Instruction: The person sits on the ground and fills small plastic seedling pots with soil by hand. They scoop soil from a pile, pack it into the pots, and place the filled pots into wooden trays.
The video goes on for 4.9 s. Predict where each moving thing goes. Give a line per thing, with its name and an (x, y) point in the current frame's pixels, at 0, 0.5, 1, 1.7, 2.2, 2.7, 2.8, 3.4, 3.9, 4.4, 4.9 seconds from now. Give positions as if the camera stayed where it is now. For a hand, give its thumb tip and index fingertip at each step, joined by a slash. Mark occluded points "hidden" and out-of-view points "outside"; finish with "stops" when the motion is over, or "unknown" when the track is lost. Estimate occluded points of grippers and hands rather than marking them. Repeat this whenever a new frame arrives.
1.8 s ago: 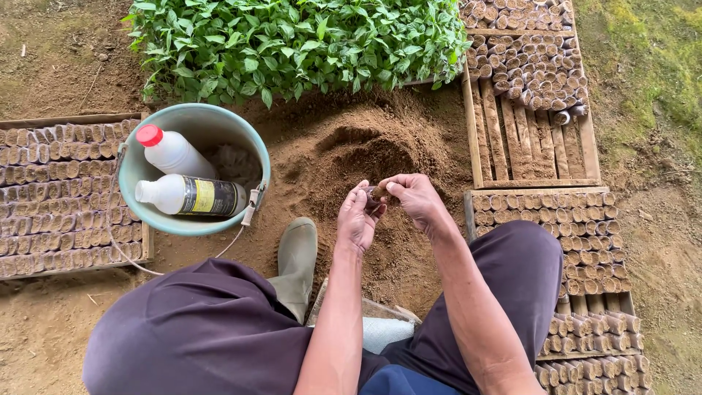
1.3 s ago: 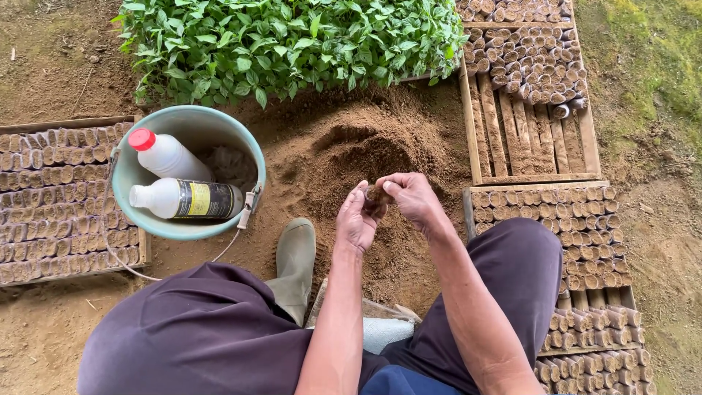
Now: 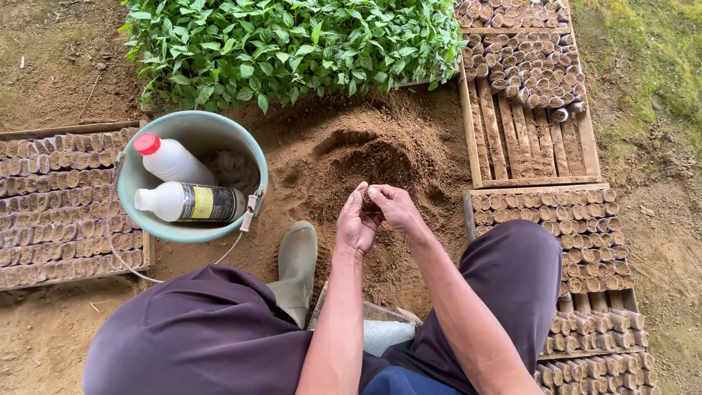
small soil-filled plastic seedling pot: (369, 203) (367, 200) (360, 200) (367, 201) (373, 201) (379, 203) (381, 203) (389, 203) (395, 197) (408, 188) (449, 205)
left hand: (358, 193)/(365, 184) (355, 194)/(363, 187) (347, 195)/(354, 189) (353, 194)/(360, 187) (358, 195)/(365, 187) (368, 195)/(373, 187) (370, 195)/(375, 186) (379, 191)/(383, 182) (387, 188)/(393, 179) (396, 179)/(408, 171) (436, 198)/(447, 191)
right hand: (368, 189)/(365, 185) (372, 188)/(364, 191) (379, 214)/(381, 206) (379, 195)/(377, 188) (388, 191)/(383, 185) (385, 192)/(377, 187) (388, 191)/(382, 186) (399, 184)/(395, 182) (411, 172)/(407, 173) (446, 180)/(439, 187) (471, 199)/(462, 201)

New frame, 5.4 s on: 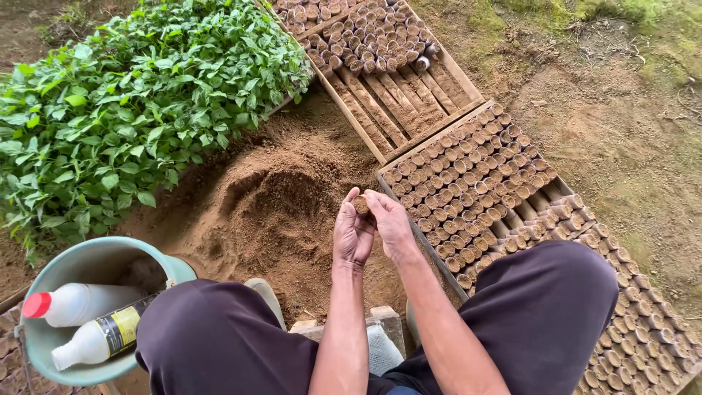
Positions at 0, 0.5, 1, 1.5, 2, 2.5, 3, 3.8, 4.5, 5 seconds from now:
small soil-filled plastic seedling pot: (361, 205) (362, 206) (370, 208) (412, 215) (500, 226) (489, 230) (494, 232) (491, 230) hidden hidden
left hand: (350, 205)/(356, 191) (352, 199)/(362, 187) (356, 202)/(365, 190) (397, 200)/(412, 197) (442, 209)/(449, 210) (430, 203)/(439, 205) (426, 202)/(436, 203) (421, 208)/(429, 210) (378, 224)/(385, 229) (316, 231)/(332, 229)
right hand: (368, 191)/(367, 189) (366, 187)/(367, 188) (380, 207)/(379, 212) (435, 213)/(435, 211) (508, 225)/(511, 222) (489, 228)/(490, 224) (493, 228)/(491, 224) (491, 227)/(488, 221) (458, 205)/(457, 202) (353, 218)/(348, 219)

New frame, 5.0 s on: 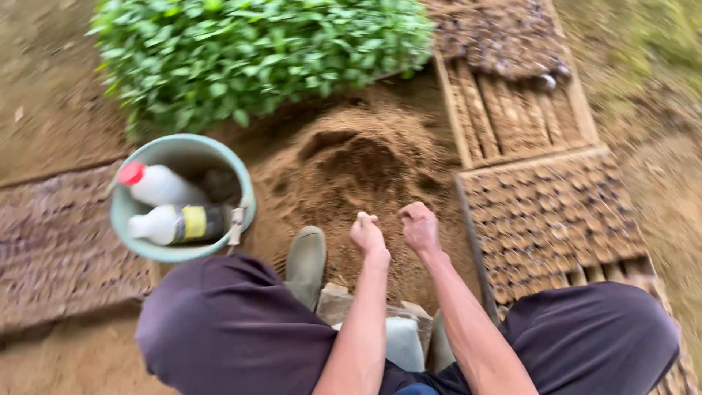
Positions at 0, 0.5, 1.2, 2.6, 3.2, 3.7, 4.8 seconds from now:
left hand: (361, 213)/(376, 218) (312, 213)/(320, 210) (289, 215)/(297, 214) (352, 183)/(359, 181) (362, 188)/(370, 194) (353, 195)/(352, 194) (349, 203)/(348, 200)
right hand: (402, 216)/(397, 215) (334, 203)/(339, 207) (233, 183)/(238, 187) (366, 190)/(368, 188) (380, 197)/(379, 197) (372, 193)/(371, 195) (359, 201)/(358, 202)

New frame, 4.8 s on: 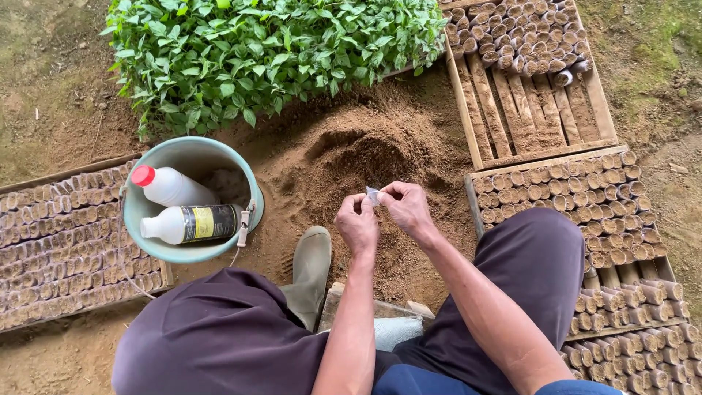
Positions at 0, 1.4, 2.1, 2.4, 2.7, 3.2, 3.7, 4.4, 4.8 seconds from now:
small clear plastic seedling pot: (372, 196) (368, 202) (373, 208) stops
left hand: (368, 201)/(367, 197) (369, 210)/(370, 207) (372, 213)/(374, 211) (372, 213)/(373, 210) (373, 214)/(376, 212) (368, 214)/(370, 211) stops
right hand: (379, 199)/(377, 200) (372, 203)/(373, 201) (376, 199)/(373, 201) (379, 201)/(375, 201) (378, 197)/(375, 199) (376, 210)/(374, 208) (377, 216)/(374, 215) (377, 207)/(371, 209) (379, 208)/(373, 210)

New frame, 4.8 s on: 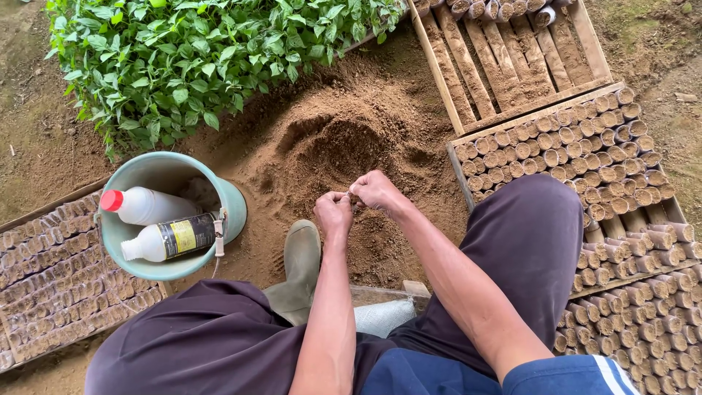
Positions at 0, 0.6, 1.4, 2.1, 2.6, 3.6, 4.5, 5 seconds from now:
small clear plastic seedling pot: (352, 196) (354, 198) (346, 193) (349, 201) (346, 204) (336, 194) stops
left hand: (348, 201)/(350, 197) (350, 201)/(353, 197) (340, 190)/(342, 190) (344, 189)/(344, 184) (346, 198)/(345, 192) (326, 193)/(325, 187) stops
right hand: (353, 192)/(349, 195) (354, 194)/(351, 201) (353, 195)/(348, 193) (357, 200)/(349, 204) (344, 196)/(343, 195) (352, 182)/(352, 181) (339, 187)/(334, 187) (341, 183)/(336, 184)

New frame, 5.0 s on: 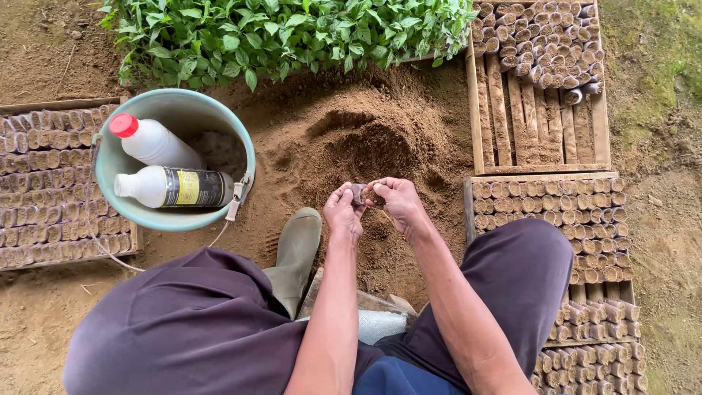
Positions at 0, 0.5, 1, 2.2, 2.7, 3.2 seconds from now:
left hand: (348, 191)/(347, 186) (346, 191)/(344, 185) (347, 189)/(344, 183) (350, 188)/(347, 183) (350, 193)/(348, 189) (360, 196)/(359, 194)
right hand: (374, 185)/(367, 185) (375, 184)/(368, 185) (376, 185)/(367, 186) (376, 186)/(366, 186) (376, 198)/(369, 192) (365, 207)/(364, 204)

